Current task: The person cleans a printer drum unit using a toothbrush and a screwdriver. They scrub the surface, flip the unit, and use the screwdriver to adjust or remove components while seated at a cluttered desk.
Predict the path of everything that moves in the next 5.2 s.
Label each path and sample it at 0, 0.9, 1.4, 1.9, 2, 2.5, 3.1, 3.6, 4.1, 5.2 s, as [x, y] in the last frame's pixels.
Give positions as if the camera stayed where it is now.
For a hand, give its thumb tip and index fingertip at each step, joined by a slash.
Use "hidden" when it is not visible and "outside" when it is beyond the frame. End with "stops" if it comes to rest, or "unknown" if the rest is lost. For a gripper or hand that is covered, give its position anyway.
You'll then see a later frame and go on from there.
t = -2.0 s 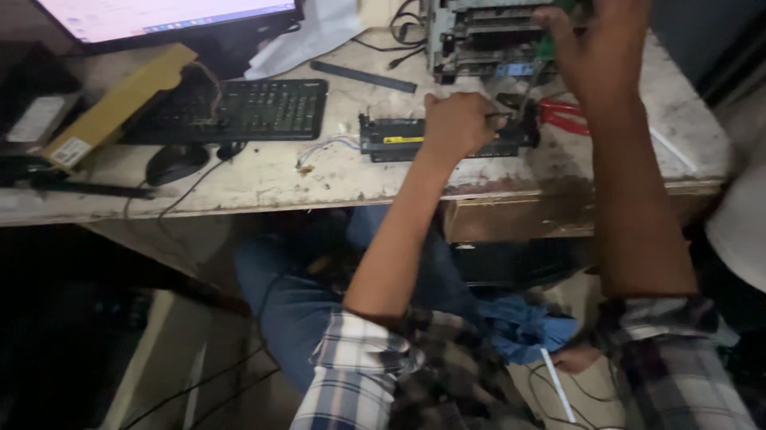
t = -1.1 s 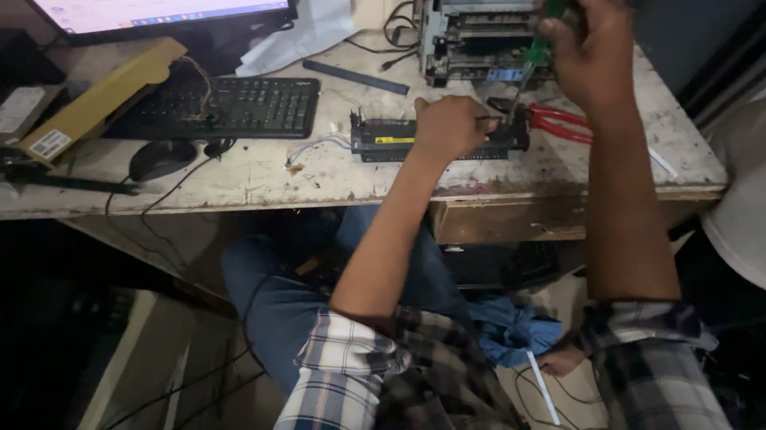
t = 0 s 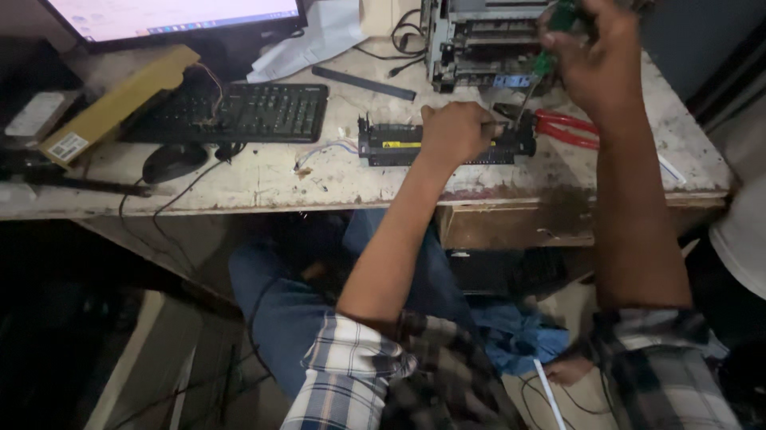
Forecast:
green-handled screwdriver: [539, 72] [434, 76] [422, 89] [425, 95] [429, 94] [431, 94] [426, 93] [423, 95] [426, 93] [400, 71]
left hand: [499, 132]/[490, 129] [239, 143]/[239, 123] [262, 146]/[255, 137] [353, 130]/[351, 116] [358, 134]/[356, 121] [361, 136]/[361, 125] [356, 128]/[358, 123] [357, 128]/[360, 129] [349, 125]/[360, 121] [364, 138]/[361, 112]
right hand: [548, 35]/[551, 24] [472, 43]/[475, 38] [454, 50]/[456, 34] [462, 56]/[471, 39] [464, 58]/[473, 41] [469, 57]/[480, 40] [445, 67]/[473, 36] [431, 74]/[473, 32] [434, 70]/[482, 29] [395, 39]/outside

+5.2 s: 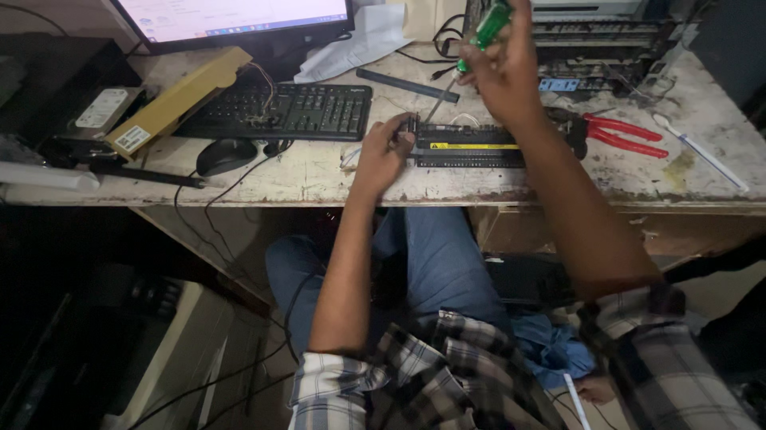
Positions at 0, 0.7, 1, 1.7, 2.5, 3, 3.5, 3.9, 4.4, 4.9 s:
green-handled screwdriver: [461, 68] [440, 77] [435, 79] [419, 76] [422, 77] stops
right hand: [458, 37]/outside [438, 49]/outside [430, 53]/outside [412, 60]/[417, 9] [416, 36]/[409, 9] [414, 41]/[418, 12] [405, 49]/[410, 9] [414, 36]/outside [409, 42]/[406, 7] [411, 44]/[412, 6]

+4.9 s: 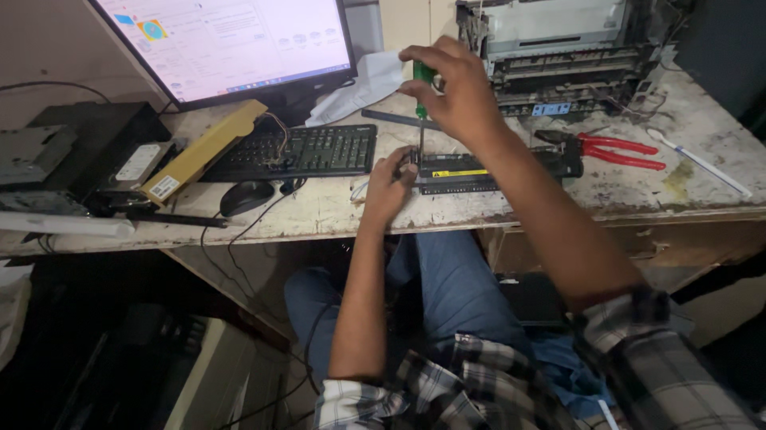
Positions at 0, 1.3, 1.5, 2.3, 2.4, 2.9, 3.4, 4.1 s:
green-handled screwdriver: [421, 113] [424, 117] [415, 112] [325, 208] stops
right hand: [404, 84]/[402, 52] [409, 92]/[408, 57] [394, 113]/[401, 78] [375, 178]/[380, 166] [451, 151]/[455, 145] [588, 183]/[582, 159] [586, 185]/[582, 158] [601, 150]/[589, 160]

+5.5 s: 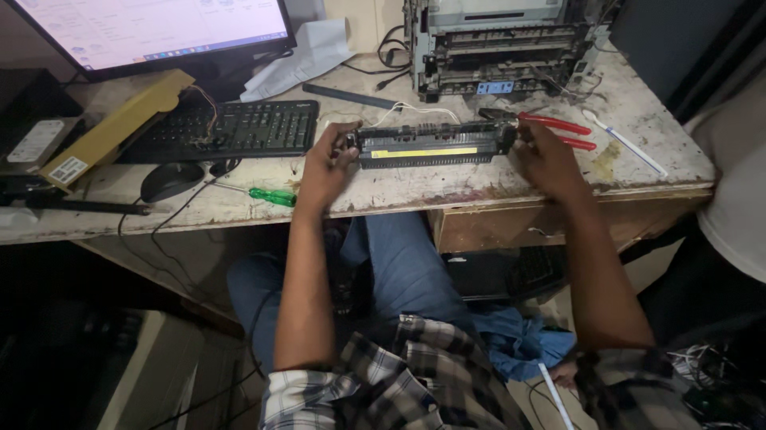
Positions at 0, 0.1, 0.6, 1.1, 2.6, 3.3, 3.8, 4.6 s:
left hand: [357, 153]/[356, 125] [357, 154]/[356, 126] [356, 156]/[355, 126] [355, 152]/[352, 126] [357, 181]/[343, 161] [356, 185]/[347, 165] [357, 185]/[346, 165] [357, 184]/[344, 172]
right hand: [515, 144]/[519, 122] [514, 142]/[519, 119] [517, 125]/[518, 124] [519, 130]/[519, 115] [528, 156]/[519, 135] [531, 165]/[521, 139] stops

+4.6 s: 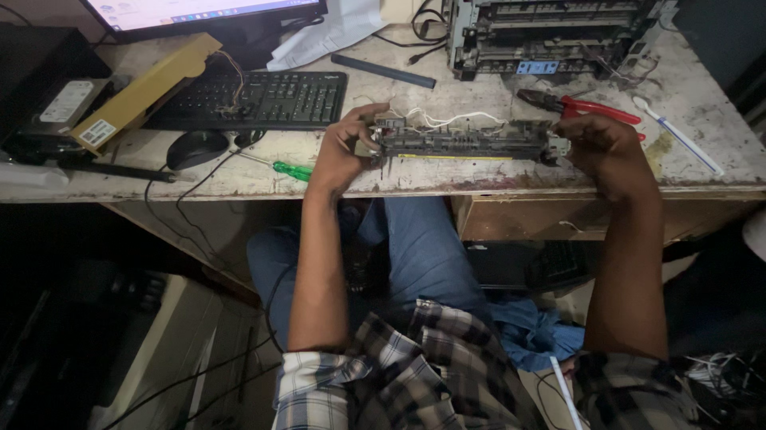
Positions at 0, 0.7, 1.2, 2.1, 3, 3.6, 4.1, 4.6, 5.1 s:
black printer drum unit with yellow label: [466, 140] [465, 136] [465, 134] [466, 135] [474, 115] [461, 92] [404, 132] [465, 114] [457, 123]
left hand: [385, 166]/[374, 152] [389, 159]/[381, 115] [388, 156]/[377, 112] [390, 159]/[383, 107] [384, 154]/[374, 98] [412, 133]/[369, 71] [426, 162]/[412, 137] [407, 142]/[381, 111] [423, 150]/[415, 94]
right hand: [569, 156]/[562, 130] [566, 152]/[562, 126] [564, 150]/[560, 125] [568, 158]/[564, 125] [556, 117]/[568, 89] [464, 123]/[519, 80] [443, 174]/[455, 103] [486, 143]/[505, 89] [482, 146]/[489, 98]

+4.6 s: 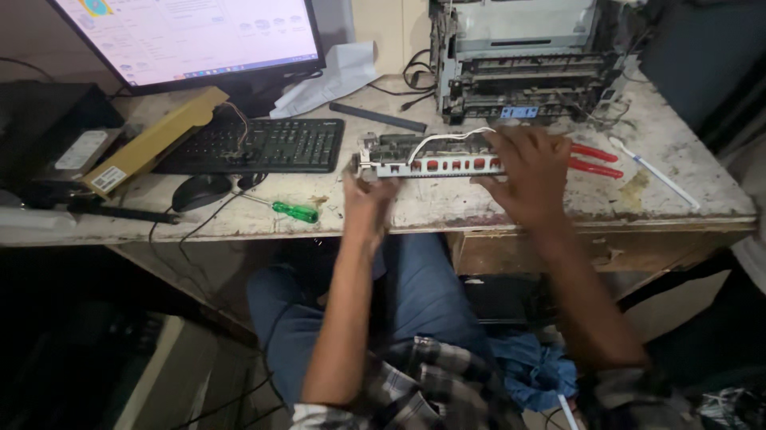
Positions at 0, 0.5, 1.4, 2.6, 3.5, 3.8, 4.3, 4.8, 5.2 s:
black printer drum unit with yellow label: [452, 155] [445, 164] [445, 166] [430, 180] stops
left hand: [399, 182]/[374, 154] [414, 190]/[405, 139] [408, 184]/[407, 150] [411, 203]/[406, 167] [415, 197]/[409, 170] [413, 198]/[411, 170] [416, 200]/[414, 169] [417, 207]/[410, 168] [413, 206]/[410, 169]
right hand: [473, 182]/[488, 133] [470, 184]/[474, 141] [469, 179]/[474, 176] [426, 186]/[431, 177] [448, 197]/[433, 182] [440, 198]/[430, 188] [436, 189]/[431, 184] [425, 188]/[437, 183] [425, 187]/[439, 186]

